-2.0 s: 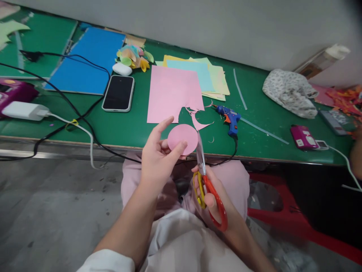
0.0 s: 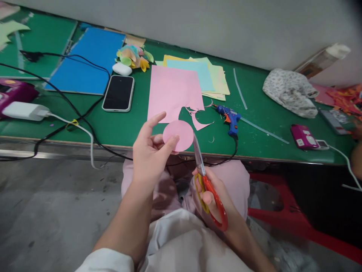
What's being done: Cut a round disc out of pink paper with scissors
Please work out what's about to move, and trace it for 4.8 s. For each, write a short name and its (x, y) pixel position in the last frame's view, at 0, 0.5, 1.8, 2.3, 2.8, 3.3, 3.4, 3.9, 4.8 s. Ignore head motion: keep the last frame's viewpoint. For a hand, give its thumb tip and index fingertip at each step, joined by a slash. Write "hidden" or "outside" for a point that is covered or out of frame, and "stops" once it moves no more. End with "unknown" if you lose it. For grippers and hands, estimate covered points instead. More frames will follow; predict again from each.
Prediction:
pink paper disc: (178, 136) (183, 139) (179, 136) (185, 141) (185, 143) (185, 142) (185, 141) (184, 138) (180, 136)
left hand: (181, 137)/(164, 114) (184, 141)/(171, 118) (190, 137)/(165, 113) (196, 146)/(178, 119) (196, 147)/(180, 120) (196, 146)/(179, 120) (196, 145)/(177, 119) (193, 142)/(174, 117) (184, 138)/(166, 115)

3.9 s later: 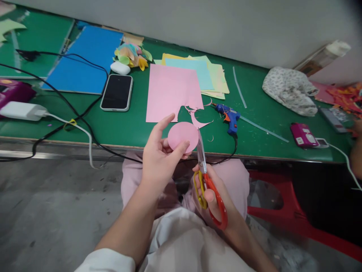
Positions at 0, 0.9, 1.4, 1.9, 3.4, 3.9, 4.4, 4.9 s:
left hand: (192, 141)/(173, 116) (183, 137)/(164, 114) (192, 141)/(170, 115) (192, 146)/(177, 119) (183, 139)/(165, 114) (189, 142)/(172, 118) (189, 146)/(176, 119) (187, 143)/(171, 117)
right hand: (206, 188)/(194, 172) (205, 194)/(193, 175) (208, 197)/(192, 171) (208, 194)/(194, 171) (204, 192)/(194, 177) (209, 196)/(195, 172) stops

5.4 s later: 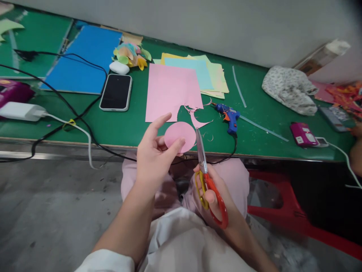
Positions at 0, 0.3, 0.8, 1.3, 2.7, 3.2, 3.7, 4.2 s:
pink paper disc: (180, 138) (184, 139) (187, 140) (190, 142) (189, 143) (187, 140) (185, 139) (182, 138)
left hand: (185, 141)/(169, 116) (189, 141)/(179, 124) (190, 142)/(186, 141) (193, 145)/(189, 141) (194, 145)/(189, 141) (194, 142)/(186, 133) (191, 140)/(181, 129) (187, 139)/(177, 125)
right hand: (210, 193)/(195, 173) (212, 193)/(194, 167) (211, 198)/(191, 166) unknown

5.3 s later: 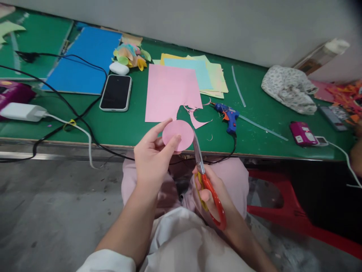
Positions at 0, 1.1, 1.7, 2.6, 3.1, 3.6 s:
pink paper disc: (178, 135) (177, 134) (199, 157) (184, 145) stops
scissors with red and yellow handles: (202, 172) (206, 173) (230, 150) (211, 159) (199, 170) (201, 169)
left hand: (181, 137)/(170, 120) (181, 131)/(169, 118) (190, 158)/(198, 152) (185, 139)/(183, 139) (182, 137)/(179, 136) (184, 140)/(180, 135)
right hand: (204, 193)/(193, 178) (208, 194)/(197, 178) (209, 158)/(215, 147) (210, 176)/(197, 153) (202, 205)/(184, 159) (203, 191)/(186, 159)

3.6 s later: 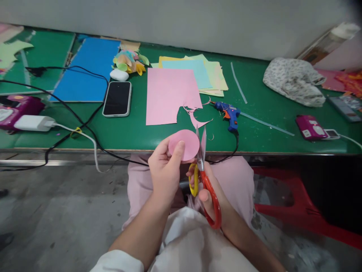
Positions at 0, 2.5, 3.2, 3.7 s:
pink paper disc: (184, 145) (206, 163) (192, 149) (180, 142)
scissors with red and yellow handles: (201, 170) (225, 142) (220, 150) (200, 168)
left hand: (182, 141)/(179, 137) (207, 164)/(204, 152) (195, 146)/(193, 150) (181, 139)/(181, 139)
right hand: (203, 192)/(187, 160) (207, 152)/(212, 138) (212, 157)/(208, 145) (199, 194)/(189, 159)

